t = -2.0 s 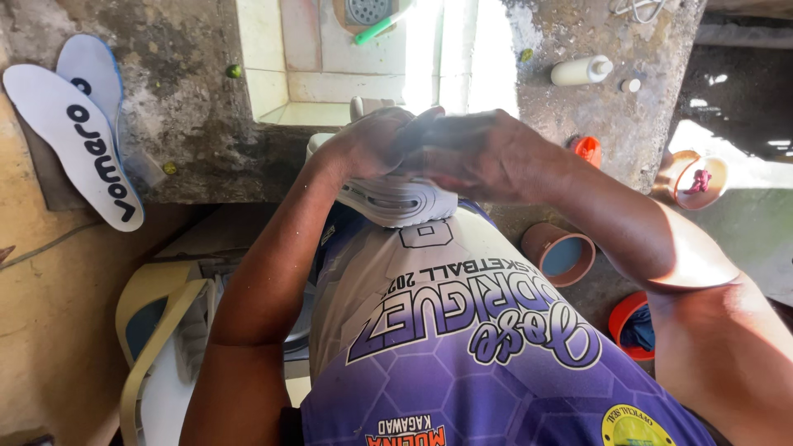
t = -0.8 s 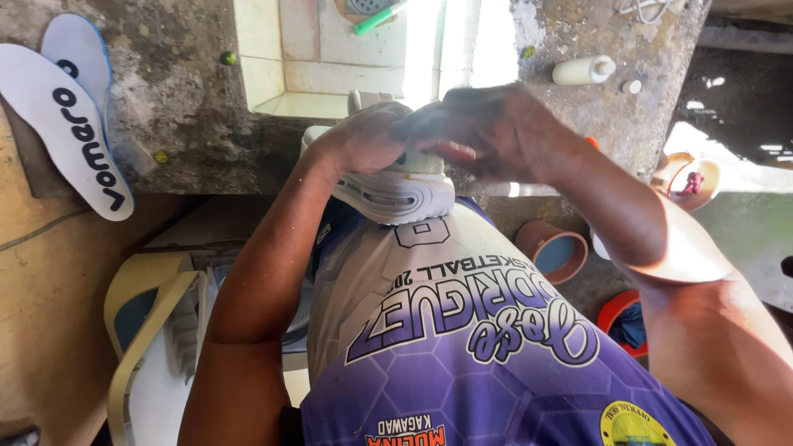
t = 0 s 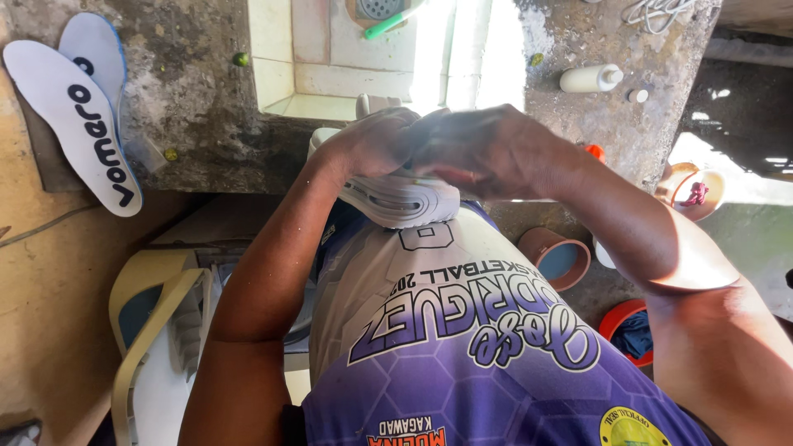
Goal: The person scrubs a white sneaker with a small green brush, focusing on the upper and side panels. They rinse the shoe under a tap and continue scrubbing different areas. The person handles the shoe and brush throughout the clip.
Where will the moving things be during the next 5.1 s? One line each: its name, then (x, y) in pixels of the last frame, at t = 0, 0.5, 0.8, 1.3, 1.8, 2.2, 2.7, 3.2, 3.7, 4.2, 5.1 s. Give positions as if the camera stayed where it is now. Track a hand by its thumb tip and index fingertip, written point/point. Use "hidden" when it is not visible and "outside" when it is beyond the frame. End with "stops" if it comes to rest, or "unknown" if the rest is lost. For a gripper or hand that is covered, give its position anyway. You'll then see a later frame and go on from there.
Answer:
left hand: (429, 134)/(432, 127) (422, 133)/(435, 128) (436, 119)/(411, 156) (431, 128)/(428, 136) (422, 133)/(433, 127) (424, 135)/(420, 144) (435, 126)/(424, 147) (429, 131)/(435, 124) (436, 125)/(425, 144) (439, 112)/(417, 156) (436, 120)/(442, 119)
right hand: (435, 171)/(418, 159) (436, 173)/(416, 157) (439, 175)/(419, 160) (444, 168)/(422, 155) (437, 171)/(410, 150) (437, 176)/(412, 156) (431, 169)/(416, 157) (438, 166)/(427, 153) (443, 160)/(429, 152) (442, 159)/(426, 150) (442, 154)/(431, 143)

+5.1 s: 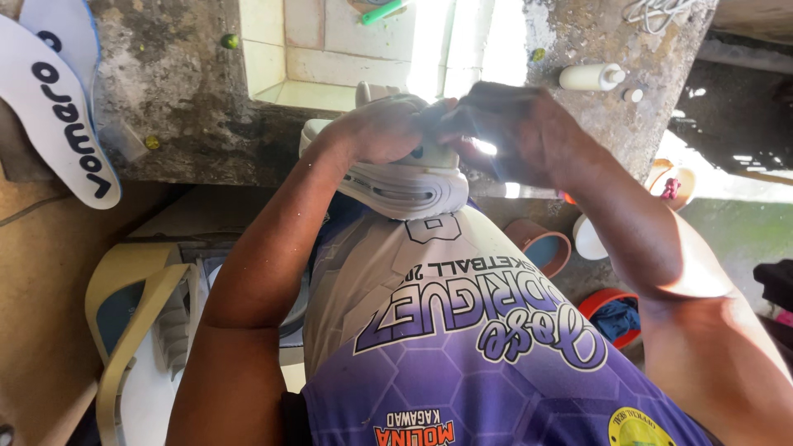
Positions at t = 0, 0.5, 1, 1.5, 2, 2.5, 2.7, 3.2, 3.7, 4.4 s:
white sneaker with yellowed heel: (399, 170) (400, 172) (400, 172) (404, 162) (397, 136) (365, 99) (352, 89) (340, 94) (360, 109) (391, 101)
small green lime-like scrubber: hidden hidden hidden (490, 108) (474, 117) (462, 103) (464, 101) (469, 105) (434, 122) hidden
left hand: (447, 111)/(450, 111) (454, 115)/(448, 121) (445, 121)/(451, 118) (429, 173)/(416, 162) (371, 96)/(363, 142) (372, 120)/(361, 110) (344, 107)/(339, 99) (281, 125)/(297, 101) (326, 161)/(343, 132) (381, 137)/(402, 129)
right hand: (455, 146)/(446, 134) (455, 149)/(446, 138) (458, 150)/(442, 137) (499, 105)/(519, 85) (480, 116)/(487, 105) (469, 96)/(476, 86) (468, 95)/(477, 87) (477, 103)/(479, 92) (446, 136)/(454, 115) (410, 119)/(419, 101)

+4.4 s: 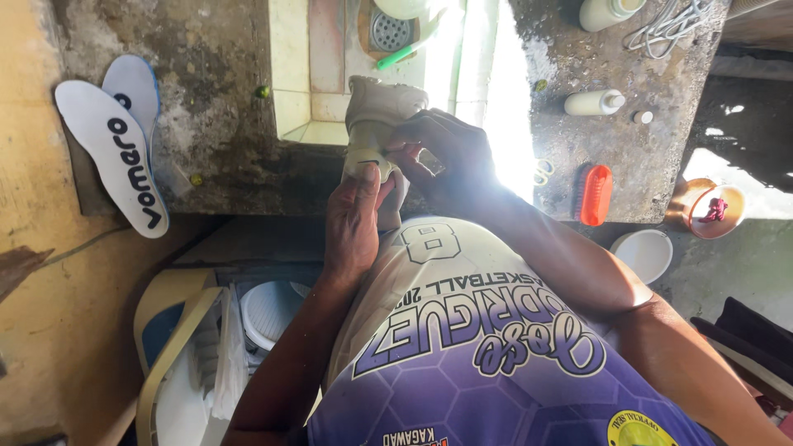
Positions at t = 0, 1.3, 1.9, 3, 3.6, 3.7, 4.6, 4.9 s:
white sneaker with yellowed heel: (378, 136) (391, 127) (395, 125) (398, 127) stops
left hand: (370, 168)/(392, 159) (383, 163)/(407, 156) (389, 162)/(412, 157) (393, 163)/(411, 157) (404, 165)/(422, 161) (405, 162)/(425, 159) (411, 166)/(425, 163) (410, 170)/(423, 164)
right hand: (393, 151)/(397, 135) (413, 131)/(412, 122) (422, 133)/(421, 126) (426, 139)/(422, 128) (429, 141)/(420, 123) (432, 147)/(421, 122) (434, 138)/(426, 120) (437, 131)/(431, 117)

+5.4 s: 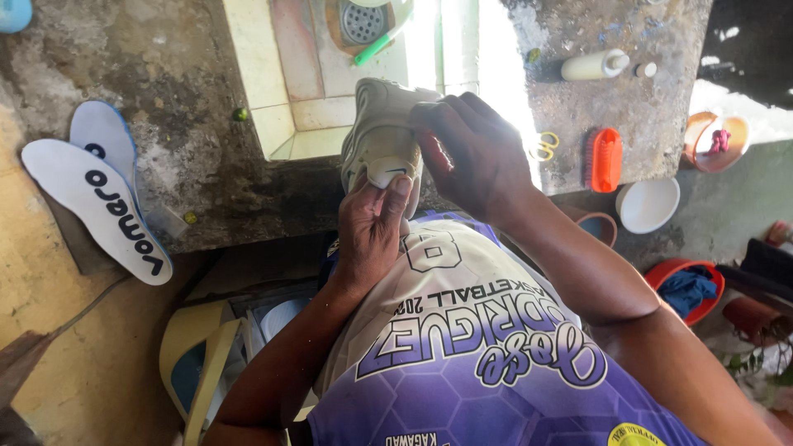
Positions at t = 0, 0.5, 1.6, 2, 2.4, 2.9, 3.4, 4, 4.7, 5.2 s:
white sneaker with yellowed heel: (385, 136) (383, 132) (386, 134) (374, 148) (367, 152) (361, 152) (359, 154) (362, 159) stops
small green lime-like scrubber: hidden hidden hidden (455, 126) (445, 148) (437, 148) (433, 158) (434, 164) (433, 166) (428, 171)
left hand: (401, 182)/(413, 172) (400, 182)/(413, 174) (379, 183)/(394, 168) (370, 185)/(371, 173) (355, 182)/(354, 166) (346, 173)/(346, 165) (346, 194)/(340, 173) (348, 196)/(343, 175) (347, 197)/(340, 177) (346, 198)/(312, 161)
right hand: (422, 136)/(418, 122) (421, 137)/(417, 125) (419, 132)/(425, 116) (460, 115)/(474, 101) (448, 142)/(460, 119) (442, 144)/(453, 123) (437, 150)/(448, 132) (439, 158)/(448, 142) (436, 162)/(445, 145) (430, 166)/(442, 146)

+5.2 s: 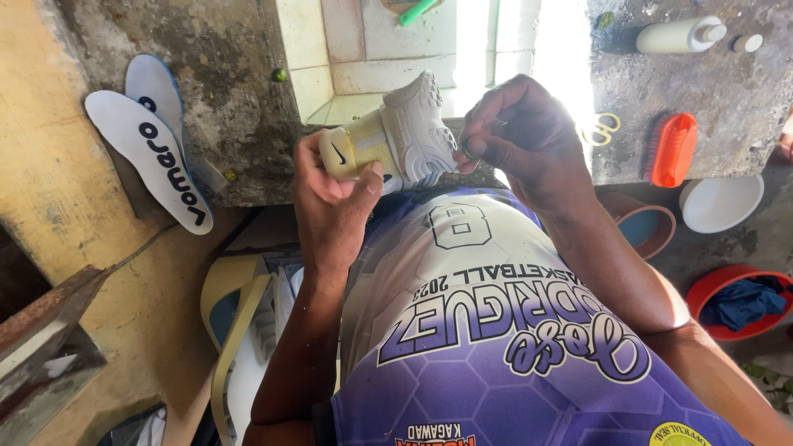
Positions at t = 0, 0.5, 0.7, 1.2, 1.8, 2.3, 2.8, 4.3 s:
white sneaker with yellowed heel: (393, 135) (391, 156) (391, 159) (387, 163) (385, 165) (385, 154) (386, 132) (384, 125)
small green lime-like scrubber: (466, 147) (457, 162) (456, 164) (452, 166) (449, 159) (454, 143) hidden (406, 133)
left hand: (376, 171)/(344, 129) (378, 195)/(354, 153) (380, 197)/(356, 156) (380, 203)/(353, 163) (380, 200)/(349, 160) (368, 190)/(349, 155) (377, 173)/(360, 146) (376, 175)/(365, 142)
right hand: (468, 142)/(484, 121) (459, 159)/(472, 138) (457, 160)/(470, 140) (452, 161)/(462, 148) (449, 155)/(459, 138) (456, 137)/(469, 121) (410, 158)/(403, 150) (423, 144)/(408, 136)

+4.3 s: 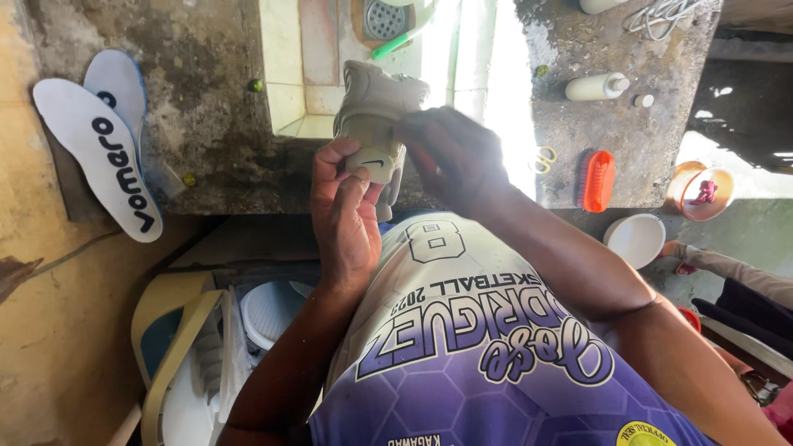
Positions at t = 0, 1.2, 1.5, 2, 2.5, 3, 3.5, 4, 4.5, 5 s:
white sneaker with yellowed heel: (374, 125) (379, 117) (380, 117) (383, 116) (388, 116) (389, 118) (388, 119) (388, 120) (389, 121) (378, 121)
small green lime-like scrubber: (396, 133) (403, 127) (405, 126) (408, 126) hidden hidden hidden hidden hidden (492, 130)
left hand: (364, 173)/(354, 141) (374, 168)/(364, 137) (375, 165)/(363, 136) (377, 167)/(368, 139) (379, 167)/(369, 139) (377, 166)/(368, 140) (376, 167)/(368, 140) (375, 168)/(367, 141) (373, 171)/(367, 141) (378, 154)/(338, 113)
right hand: (410, 145)/(400, 133) (413, 125)/(415, 117) (413, 130)/(415, 117) (416, 129)/(418, 120) (418, 127)/(421, 118) (419, 135)/(419, 126) (421, 134)/(421, 126) (419, 132)/(422, 123) (423, 131)/(428, 117) (496, 129)/(507, 122)

